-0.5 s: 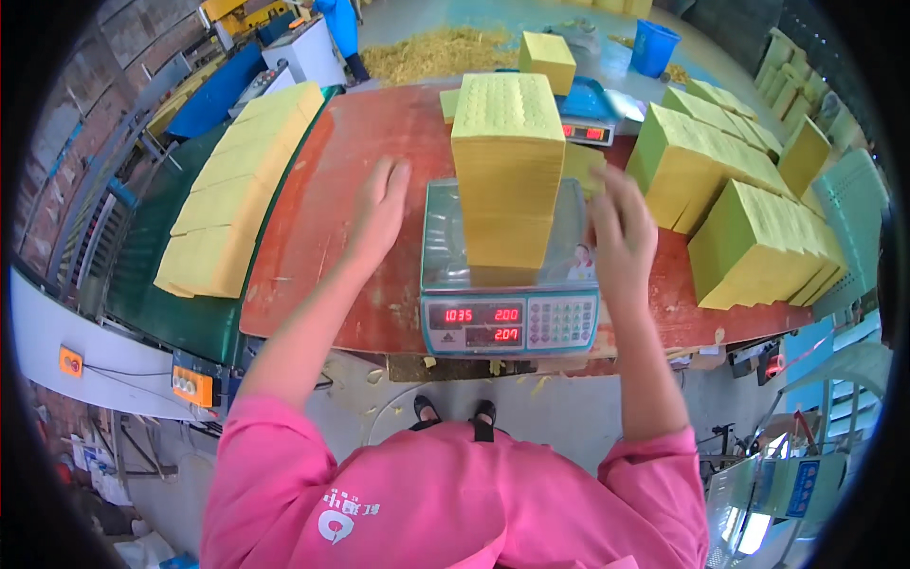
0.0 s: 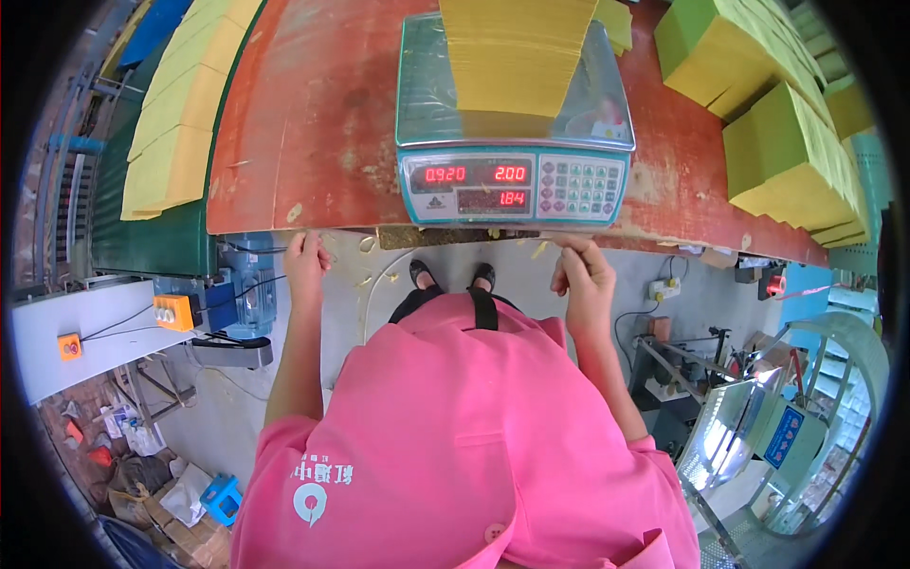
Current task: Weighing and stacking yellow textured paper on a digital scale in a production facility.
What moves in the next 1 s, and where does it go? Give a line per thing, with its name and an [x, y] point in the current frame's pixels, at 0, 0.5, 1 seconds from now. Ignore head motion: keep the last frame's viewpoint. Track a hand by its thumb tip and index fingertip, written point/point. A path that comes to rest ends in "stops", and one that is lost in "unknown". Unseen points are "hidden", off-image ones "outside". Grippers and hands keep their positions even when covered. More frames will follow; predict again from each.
left hand: [313, 230]/[321, 242] [318, 217]/[326, 230] outside
right hand: [568, 252]/[558, 244] [563, 246]/[552, 240] [610, 93]/[596, 77]

